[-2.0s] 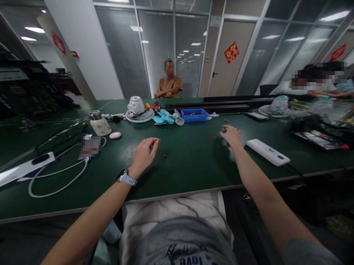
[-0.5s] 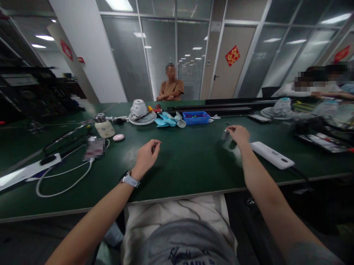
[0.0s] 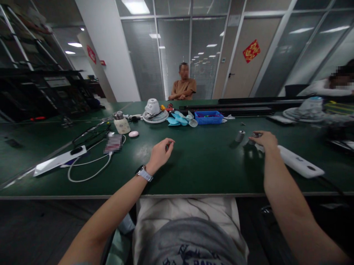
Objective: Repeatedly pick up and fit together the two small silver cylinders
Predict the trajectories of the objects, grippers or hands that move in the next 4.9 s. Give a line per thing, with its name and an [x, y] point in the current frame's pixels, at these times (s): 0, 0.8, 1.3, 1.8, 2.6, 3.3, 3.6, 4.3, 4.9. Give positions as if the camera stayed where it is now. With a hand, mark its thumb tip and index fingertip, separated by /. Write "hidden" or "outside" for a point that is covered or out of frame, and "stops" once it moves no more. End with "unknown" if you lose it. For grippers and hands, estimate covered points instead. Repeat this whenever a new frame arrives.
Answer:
small silver cylinder: [253, 139] [190, 146] [193, 147] [191, 150] [253, 141] [256, 140] stops
tiny dark metal piece: hidden hidden hidden hidden [180, 155] [182, 154] [246, 130] [256, 137] hidden
left hand: [173, 144]/[174, 143] [183, 151]/[184, 146] [188, 147]/[188, 145] [181, 155]/[177, 149] [175, 144]/[174, 143] [169, 145]/[171, 143] stops
right hand: [249, 138]/[253, 135] [187, 153]/[186, 144] [185, 158]/[185, 144] [186, 158]/[183, 147] [251, 146]/[255, 138] [183, 154]/[183, 153] [246, 131]/[247, 131] [255, 137]/[257, 137] [239, 135]/[245, 131]

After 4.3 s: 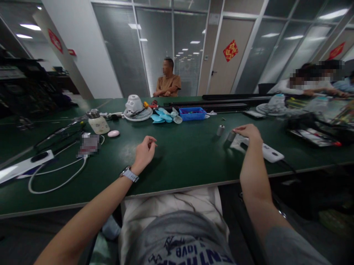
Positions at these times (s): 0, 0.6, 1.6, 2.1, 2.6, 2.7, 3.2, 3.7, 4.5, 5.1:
small silver cylinder: [221, 130] [221, 130] [168, 150] [170, 149] [210, 130] [217, 129] [222, 128] stops
tiny dark metal piece: [233, 130] hidden hidden hidden [164, 154] [164, 154] [164, 154] [162, 156] [222, 124] hidden
left hand: [153, 143]/[156, 141] [155, 144]/[157, 141] [168, 144]/[164, 139] [165, 153]/[163, 144] [159, 143]/[158, 143] stops
right hand: [233, 131]/[235, 130] [219, 129]/[225, 126] [166, 157]/[166, 149] [169, 154]/[168, 147] [206, 131]/[209, 127] [214, 129]/[217, 126] [221, 129]/[224, 126] [162, 158]/[161, 154] [223, 124]/[224, 125] [228, 133]/[233, 131]

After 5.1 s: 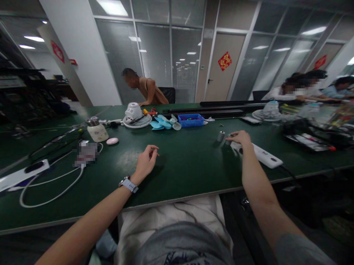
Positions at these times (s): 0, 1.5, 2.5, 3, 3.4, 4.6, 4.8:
small silver cylinder: [229, 140] [170, 156] [214, 145] [230, 141] stops
tiny dark metal piece: hidden hidden [162, 162] [158, 164] [193, 133] [229, 135] hidden
left hand: [157, 151]/[158, 149] [164, 161]/[161, 151] [154, 150]/[155, 148] [149, 154]/[153, 158] [150, 155]/[153, 159] stops
right hand: [227, 139]/[231, 137] [168, 164]/[166, 154] unknown

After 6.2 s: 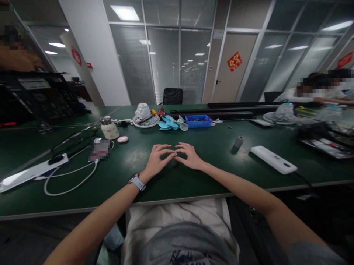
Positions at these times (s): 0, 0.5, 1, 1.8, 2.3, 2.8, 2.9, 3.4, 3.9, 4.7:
small silver cylinder: [174, 157] [176, 156] [176, 156] [227, 136] stops
small silver cylinder: [239, 142] [239, 142] [239, 142] [239, 142] [239, 142] [239, 142] [239, 142] [239, 143] [239, 143] [179, 154]
tiny dark metal piece: hidden hidden hidden [169, 161] [167, 162] [215, 128] [224, 129] [227, 130] hidden hidden
left hand: [174, 155]/[175, 152] [171, 152]/[171, 151] [166, 153]/[168, 150] [159, 155]/[164, 159] [159, 155]/[163, 159] [161, 156]/[164, 160] [161, 156]/[164, 160] [161, 156]/[165, 160] [162, 156]/[165, 160] [169, 154]/[172, 152]
right hand: [174, 160]/[173, 154] [174, 162]/[176, 156] [175, 161]/[173, 152] [224, 137]/[227, 132] [169, 165]/[166, 159] [215, 131]/[213, 129] [225, 130]/[223, 127] [229, 132]/[227, 130] [233, 137]/[238, 132] [176, 163]/[172, 147]

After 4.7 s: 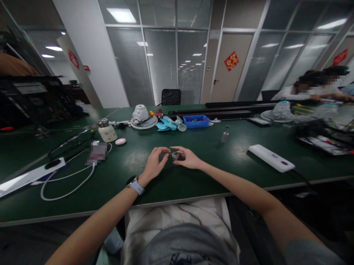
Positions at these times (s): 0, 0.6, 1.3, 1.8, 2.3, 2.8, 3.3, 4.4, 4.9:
small silver cylinder: [225, 137] [225, 137] [225, 137] [225, 137] [225, 137] [225, 137] [225, 137] [223, 137] [179, 155]
small silver cylinder: [176, 155] [173, 159] [200, 147] [237, 142] stops
tiny dark metal piece: hidden hidden [168, 163] [168, 163] [168, 163] [211, 131] [238, 136] hidden hidden
left hand: [167, 155]/[169, 153] [169, 151]/[164, 146] [158, 155]/[162, 149] [157, 156]/[162, 152] [156, 156]/[161, 152] [157, 157]/[162, 152] [157, 157]/[162, 153] [159, 157]/[164, 154] [169, 157]/[170, 151]
right hand: [174, 164]/[170, 148] [173, 167]/[171, 149] [198, 153]/[196, 147] [234, 140]/[237, 135] [169, 168]/[166, 162] [212, 133]/[212, 133] [238, 137]/[240, 137] [221, 135]/[227, 135] [178, 158]/[182, 153]

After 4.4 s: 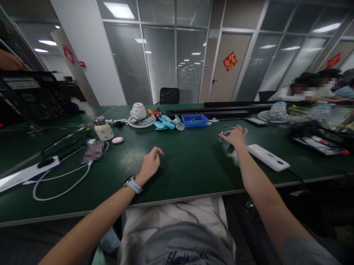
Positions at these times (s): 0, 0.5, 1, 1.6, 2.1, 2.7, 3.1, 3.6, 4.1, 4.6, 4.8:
small silver cylinder: [221, 136] [177, 154] [171, 157] [172, 157] [213, 137] [225, 138] stops
small silver cylinder: [234, 142] [234, 142] [234, 142] [234, 142] [234, 142] [234, 142] [234, 142] [234, 142] [234, 142] [230, 144] [213, 147]
tiny dark metal piece: hidden hidden hidden hidden [166, 161] [166, 161] [169, 159] [228, 131] [226, 132] hidden hidden
left hand: [157, 157]/[162, 154] [167, 156]/[168, 150] [172, 154]/[169, 148] [167, 158]/[162, 151] [157, 150]/[160, 149] [156, 151]/[161, 156] [155, 152]/[161, 157] [157, 152]/[162, 157] [158, 153]/[162, 158] stops
right hand: [219, 134]/[225, 135] [176, 158]/[180, 153] [169, 165]/[174, 157] [169, 165]/[169, 156] [209, 139]/[211, 135] [183, 147]/[183, 142] [172, 158]/[171, 157] [230, 131]/[230, 131] [228, 132]/[229, 132] [229, 140]/[233, 139] [212, 143]/[215, 141]

